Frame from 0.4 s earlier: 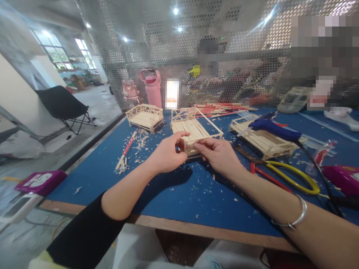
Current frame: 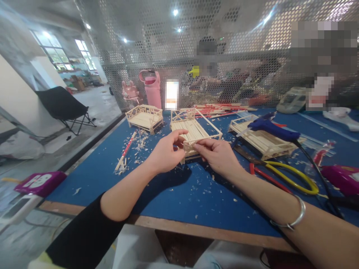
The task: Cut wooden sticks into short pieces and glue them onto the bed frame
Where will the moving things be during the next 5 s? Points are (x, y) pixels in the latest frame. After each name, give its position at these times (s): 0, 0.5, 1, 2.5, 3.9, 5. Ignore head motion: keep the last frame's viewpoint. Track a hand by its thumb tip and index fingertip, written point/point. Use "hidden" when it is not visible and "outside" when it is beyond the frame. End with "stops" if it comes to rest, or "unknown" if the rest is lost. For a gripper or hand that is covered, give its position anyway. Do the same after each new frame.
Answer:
long wooden stick bed frame: (194, 133) (193, 127) (191, 126) (189, 121) (193, 126) (193, 126)
left hand: (180, 152)/(189, 134) (179, 132)/(184, 132) (175, 136)/(182, 136) (182, 153)/(193, 128) (190, 149)/(187, 129) (190, 151)/(188, 128)

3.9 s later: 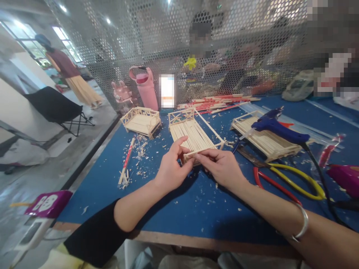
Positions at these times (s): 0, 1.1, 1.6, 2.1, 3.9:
left hand: (193, 160)/(188, 138) (192, 163)/(188, 137) (133, 122)/(142, 120) (99, 194)/(94, 193) (144, 199)/(147, 182)
right hand: (196, 155)/(189, 156) (196, 153)/(192, 158) (219, 140)/(211, 164) (303, 102)/(274, 108) (285, 221)/(303, 253)

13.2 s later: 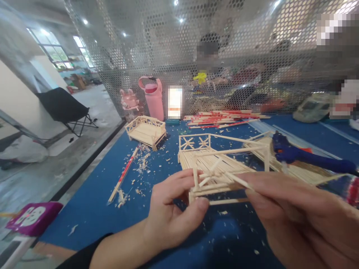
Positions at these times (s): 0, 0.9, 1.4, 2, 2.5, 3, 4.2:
long wooden stick bed frame: (219, 169) (222, 171) (215, 159) (215, 163) (212, 161) (210, 170) (210, 170)
short wooden stick piece: (241, 182) (251, 173) (272, 170) (257, 174) (246, 172) (317, 155) (268, 262)
left hand: (205, 200)/(214, 193) (202, 194)/(212, 183) (182, 168)/(187, 156) (181, 169)/(189, 154) (194, 187)/(194, 178) (183, 192)/(188, 168) (193, 213)/(181, 179)
right hand: (260, 198)/(249, 182) (260, 180)/(261, 180) (275, 171)/(281, 170) (266, 174)/(268, 174) (250, 172)/(252, 173) (328, 148)/(336, 153) (278, 265)/(271, 263)

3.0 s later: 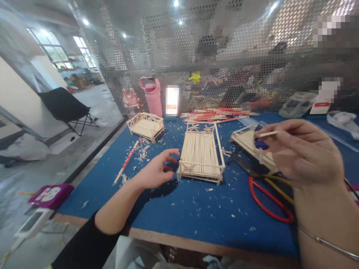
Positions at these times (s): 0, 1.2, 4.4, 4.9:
short wooden stick piece: (268, 134) (240, 220) (224, 210) (228, 213)
left hand: (176, 172)/(181, 154) (184, 188)/(175, 164) (196, 262)/(205, 259) (173, 199)/(173, 216)
right hand: (274, 128)/(279, 131) (245, 220)/(242, 221) (235, 211)/(228, 213) (220, 215)/(217, 204)

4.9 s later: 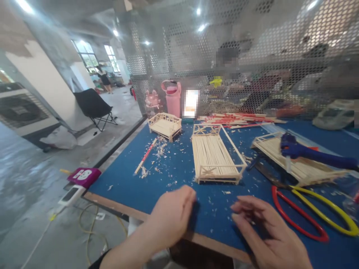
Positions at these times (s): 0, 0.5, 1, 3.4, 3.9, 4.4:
short wooden stick piece: (246, 215) (250, 219) (254, 219) hidden hidden hidden
pair of wooden chopsticks (red wrapper): (146, 156) (145, 156) (151, 160) (232, 231) stops
left hand: (190, 192)/(189, 208) (138, 166)/(133, 167) (144, 167)/(137, 169) (217, 240)/(211, 260) unknown
right hand: (238, 214)/(235, 204) (258, 220)/(255, 220) (256, 218)/(251, 220) (225, 245)/(215, 224) unknown

